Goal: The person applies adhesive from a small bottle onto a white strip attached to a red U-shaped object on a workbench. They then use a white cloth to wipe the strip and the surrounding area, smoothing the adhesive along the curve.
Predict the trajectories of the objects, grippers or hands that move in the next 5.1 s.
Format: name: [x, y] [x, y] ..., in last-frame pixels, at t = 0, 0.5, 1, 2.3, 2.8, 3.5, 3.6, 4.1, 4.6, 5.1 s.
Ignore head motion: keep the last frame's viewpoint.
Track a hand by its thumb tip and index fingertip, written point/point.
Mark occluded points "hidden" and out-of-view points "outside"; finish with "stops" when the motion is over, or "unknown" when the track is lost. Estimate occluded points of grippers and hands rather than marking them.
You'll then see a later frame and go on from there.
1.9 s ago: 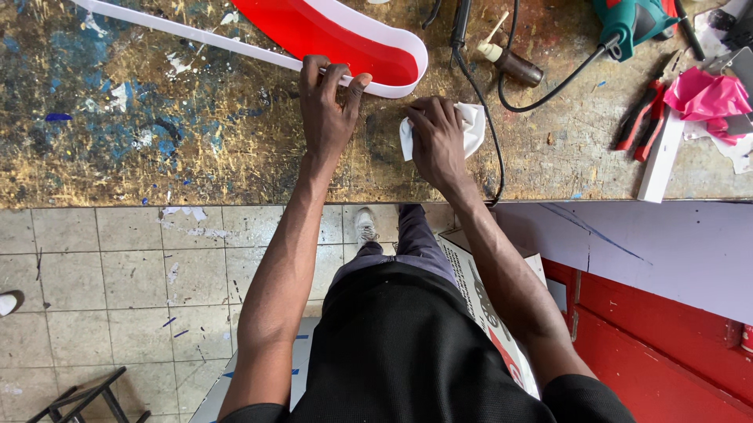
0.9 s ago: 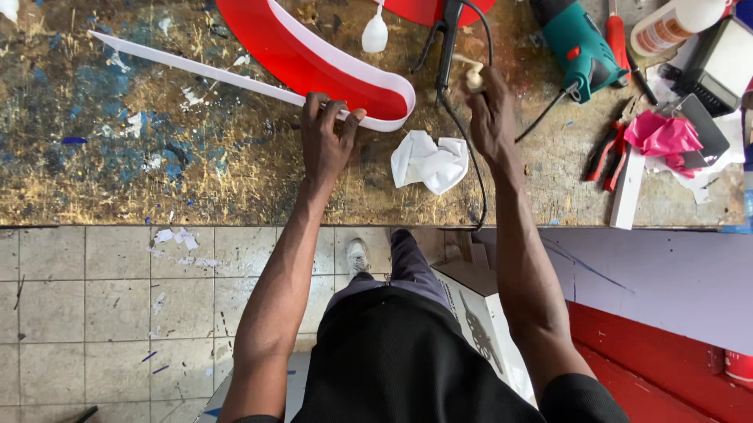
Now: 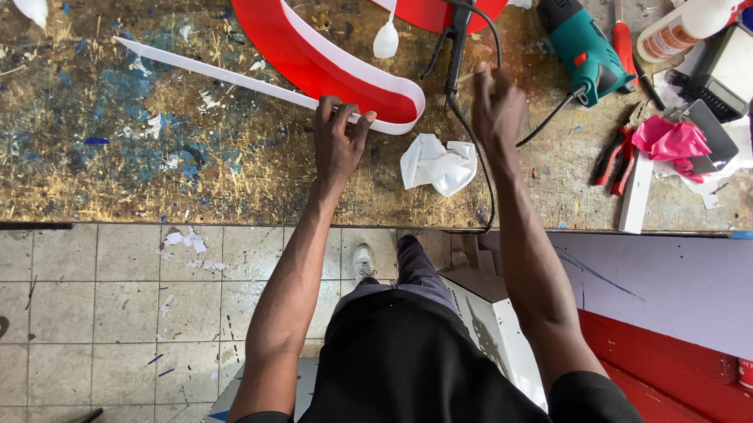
red S-shaped letter with white edge strip: [318, 73] [318, 73] [318, 73] [318, 73] [318, 73] [318, 73] [318, 73] [297, 60] [301, 63] [283, 86]
white cloth: [438, 163] [438, 163] [438, 163] [438, 155] [436, 160] [420, 154] stops
brown spray bottle with cream nozzle: [492, 92] [522, 97] [527, 99] [536, 107] stops
left hand: [372, 114]/[360, 112] [366, 111]/[360, 112] [373, 113]/[361, 112] [366, 99]/[361, 111] [365, 100]/[358, 109] [349, 112]/[351, 105] [347, 110]/[350, 110] [340, 113]/[345, 102] [332, 63]/[335, 40] [320, 84]/[313, 80]
right hand: [481, 71]/[478, 95] [501, 100]/[523, 76] [518, 98]/[528, 80] [416, 138]/[415, 139] [416, 151]/[414, 146] [373, 106]/[358, 107] [350, 99]/[339, 101] [399, 78]/[394, 63] [377, 137]/[428, 89] [386, 139]/[430, 87]

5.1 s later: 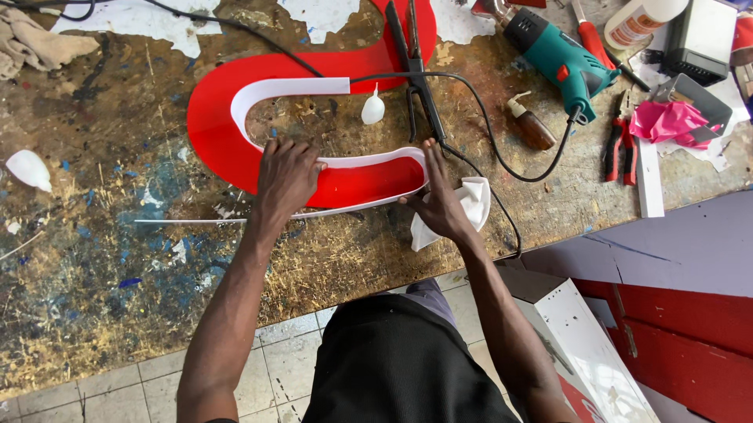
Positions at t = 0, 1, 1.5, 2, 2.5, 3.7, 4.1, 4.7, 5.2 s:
red S-shaped letter with white edge strip: [288, 179] [295, 183] [313, 185] [313, 188] [314, 190] [326, 188] stops
small white glue bottle: [373, 108] [373, 108] [373, 108] [373, 108] [373, 108] [407, 166] [396, 163] [422, 148] [444, 132]
left hand: [322, 165]/[314, 162] [350, 213]/[345, 205] [373, 206]/[368, 199] [381, 204]/[384, 193] [378, 206]/[376, 210] [387, 226]/[385, 226] [386, 224]/[386, 225] [384, 220]/[386, 220] [371, 217]/[384, 211]
right hand: [400, 199]/[429, 143] [442, 206]/[436, 203] [452, 201]/[450, 201] [455, 196]/[452, 195] [378, 122]/[375, 88] [398, 172]/[392, 148] [387, 170]/[379, 146] [415, 154]/[401, 135] [446, 130]/[447, 115]

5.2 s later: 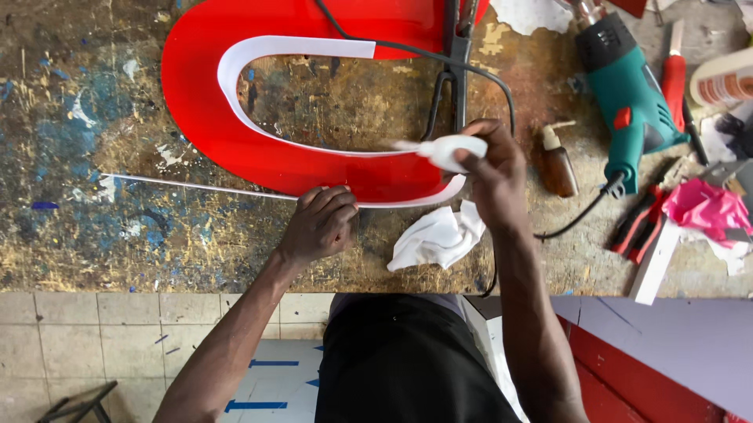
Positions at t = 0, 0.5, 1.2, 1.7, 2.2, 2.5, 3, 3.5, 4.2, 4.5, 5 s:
white cloth: [438, 236] [438, 236] [438, 236] [438, 236] [438, 236] [443, 246] [371, 214] [461, 238] [471, 267] [478, 275] [478, 275]
small white glue bottle: [453, 150] [549, 105] hidden hidden hidden hidden hidden hidden hidden hidden hidden
left hand: [342, 213]/[357, 213] [293, 206]/[308, 194] [292, 199]/[301, 192] [313, 192]/[308, 185] [318, 196]/[312, 186] [317, 194]/[312, 188] [316, 195]/[313, 187] [316, 198]/[315, 192] [318, 191]/[316, 185] stops
right hand: [455, 153]/[464, 132] [532, 90]/[540, 88] [398, 209]/[397, 207] [397, 208]/[399, 209] [400, 220]/[398, 213] [435, 256]/[446, 242] [359, 217]/[354, 210] [466, 243]/[458, 233] [474, 239]/[470, 242] [405, 205]/[407, 206] [389, 202]/[395, 204]

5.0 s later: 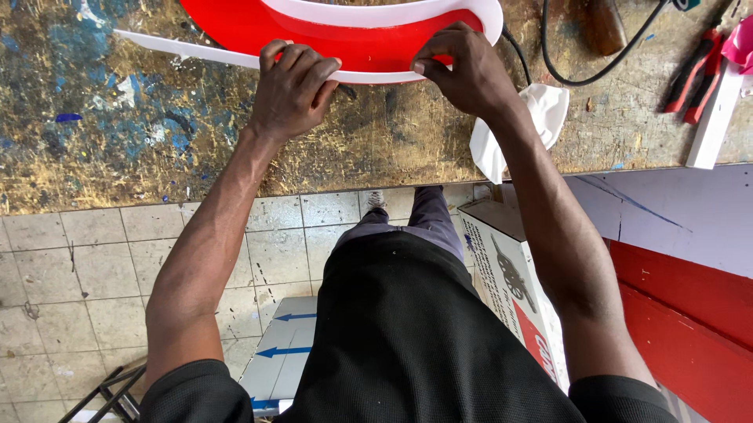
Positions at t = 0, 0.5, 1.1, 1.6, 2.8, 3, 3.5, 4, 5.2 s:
red S-shaped letter with white edge strip: [327, 41] [328, 40] [321, 38] [312, 40] [307, 37] [312, 41] [315, 41] [307, 39] [314, 39]
brown spray bottle with cream nozzle: [604, 24] [604, 24] [604, 24] [604, 24] [505, 28] [457, 47] [458, 26] [552, 24] [611, 55]
left hand: [336, 77]/[334, 60] [337, 75]/[336, 67] [338, 80]/[335, 66] [341, 81]/[345, 67] [339, 83]/[340, 76] [341, 81]/[342, 76] [339, 81]/[343, 70] [338, 81]/[343, 71] [339, 79]/[343, 64]
right hand: [414, 64]/[420, 68] [416, 62]/[420, 66] [416, 60]/[407, 55] [414, 62]/[408, 56] [490, 1]/[491, 31] [418, 22]/[452, 55] [413, 7]/[457, 39] outside/[527, 8] [429, 67]/[414, 77]

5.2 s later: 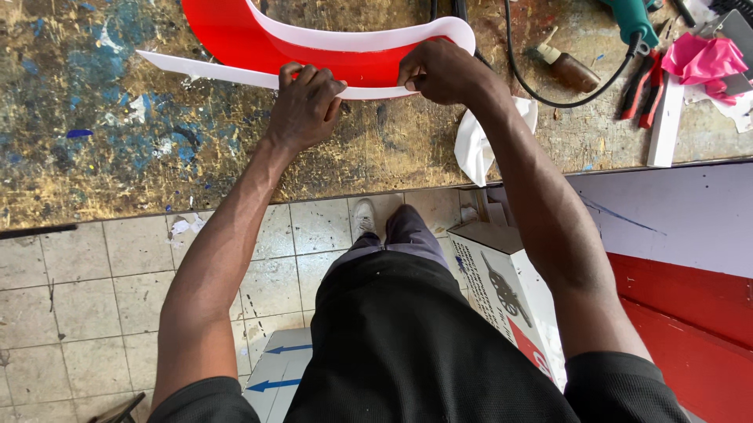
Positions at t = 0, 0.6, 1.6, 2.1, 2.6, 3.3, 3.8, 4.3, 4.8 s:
red S-shaped letter with white edge strip: [315, 61] [311, 58] [304, 53] stops
right hand: [417, 82]/[404, 91] [402, 87]/[397, 87] [407, 87]/[403, 79] [410, 82]/[405, 77] [414, 102]/[398, 89] [402, 125]/[405, 84] stops

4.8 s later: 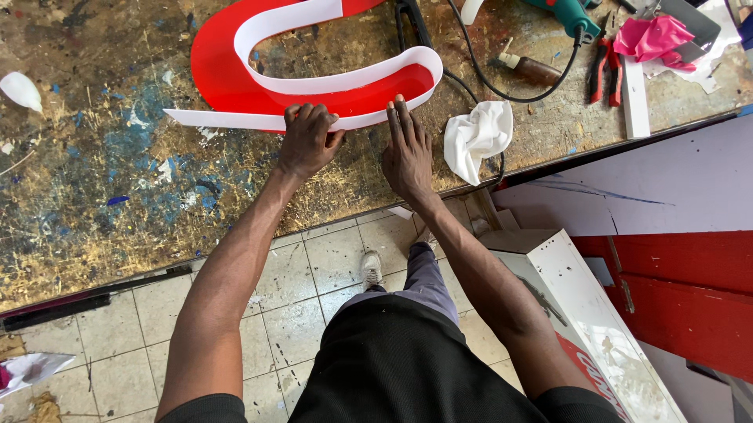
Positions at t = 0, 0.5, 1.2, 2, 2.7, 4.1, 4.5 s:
right hand: [393, 144]/[388, 103] [393, 143]/[388, 103] [413, 132]/[382, 104] [387, 114]/[383, 112] [389, 118]/[379, 101] [397, 126]/[381, 105] [399, 131]/[382, 108]

